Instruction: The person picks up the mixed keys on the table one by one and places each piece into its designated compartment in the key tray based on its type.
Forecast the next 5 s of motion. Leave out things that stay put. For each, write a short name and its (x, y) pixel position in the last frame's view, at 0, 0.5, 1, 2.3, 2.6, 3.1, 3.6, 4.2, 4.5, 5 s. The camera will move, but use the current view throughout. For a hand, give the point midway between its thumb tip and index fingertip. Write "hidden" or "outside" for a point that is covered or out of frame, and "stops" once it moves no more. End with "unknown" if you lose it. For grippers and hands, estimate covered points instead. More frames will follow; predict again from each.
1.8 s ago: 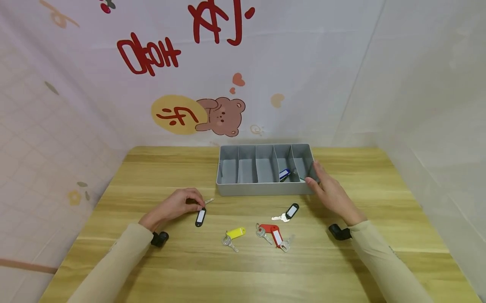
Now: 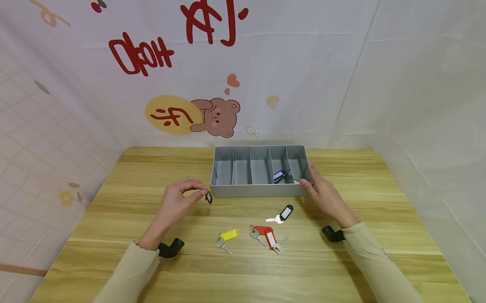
key with black tag: (208, 197) (220, 192) (237, 184) (262, 174) (262, 175) (261, 175) (257, 181) stops
left hand: (206, 192) (218, 185) (237, 177) (265, 167) (265, 166) (265, 167) (260, 162) (219, 166) (218, 169) (220, 170)

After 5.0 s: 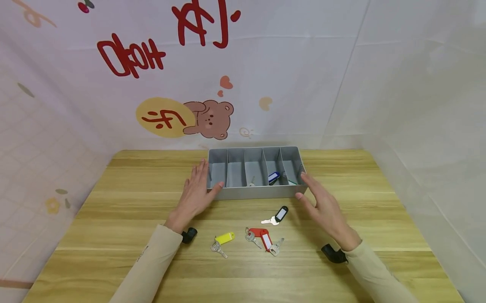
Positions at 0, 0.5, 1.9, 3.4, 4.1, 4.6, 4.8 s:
key with black tag: (278, 216) (278, 216) (276, 218) (280, 220) (281, 212) (280, 206) (279, 204)
right hand: (301, 185) (288, 200) (278, 218) (284, 214) (285, 209) (285, 202) (283, 200)

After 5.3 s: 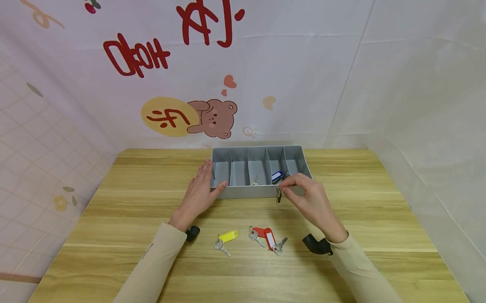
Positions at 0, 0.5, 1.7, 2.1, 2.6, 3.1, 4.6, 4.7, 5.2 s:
key with black tag: (279, 195) (275, 184) (262, 177) (260, 177) stops
right hand: (283, 190) (278, 179) (263, 168) (261, 168) (264, 167) (274, 189) (271, 248) stops

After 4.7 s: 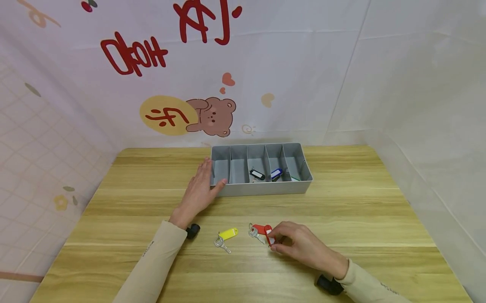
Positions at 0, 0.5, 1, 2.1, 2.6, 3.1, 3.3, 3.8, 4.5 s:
key with red tag: (270, 237) (269, 235) (269, 235) (274, 233) (274, 233) (268, 219) (264, 215) (256, 201) (245, 181)
right hand: (271, 246) (271, 249) (271, 249) (278, 238) (278, 231) (271, 217) (268, 212) (260, 198) (246, 177)

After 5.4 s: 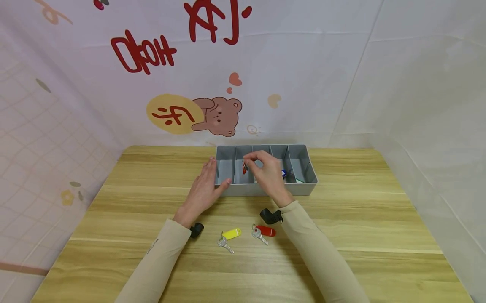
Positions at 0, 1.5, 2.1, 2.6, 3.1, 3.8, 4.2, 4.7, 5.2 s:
key with red tag: (245, 169) (243, 179) stops
right hand: (244, 160) (247, 162) (251, 182) (253, 198) (253, 213) (252, 226) (255, 228) (258, 229) (260, 229)

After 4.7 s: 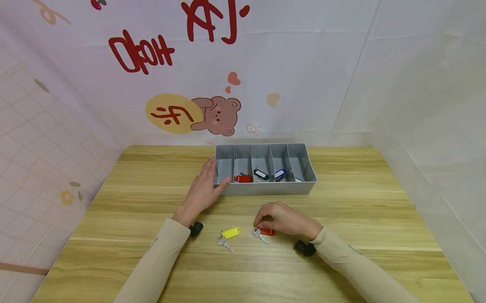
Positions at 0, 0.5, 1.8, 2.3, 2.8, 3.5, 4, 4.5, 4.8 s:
key with red tag: (264, 233) (266, 235) (260, 204) (251, 187) (245, 179) (245, 173) (245, 173) (244, 174) (238, 177)
right hand: (257, 228) (259, 228) (261, 200) (250, 183) (245, 172) (245, 165) (244, 167) (244, 166) (248, 163)

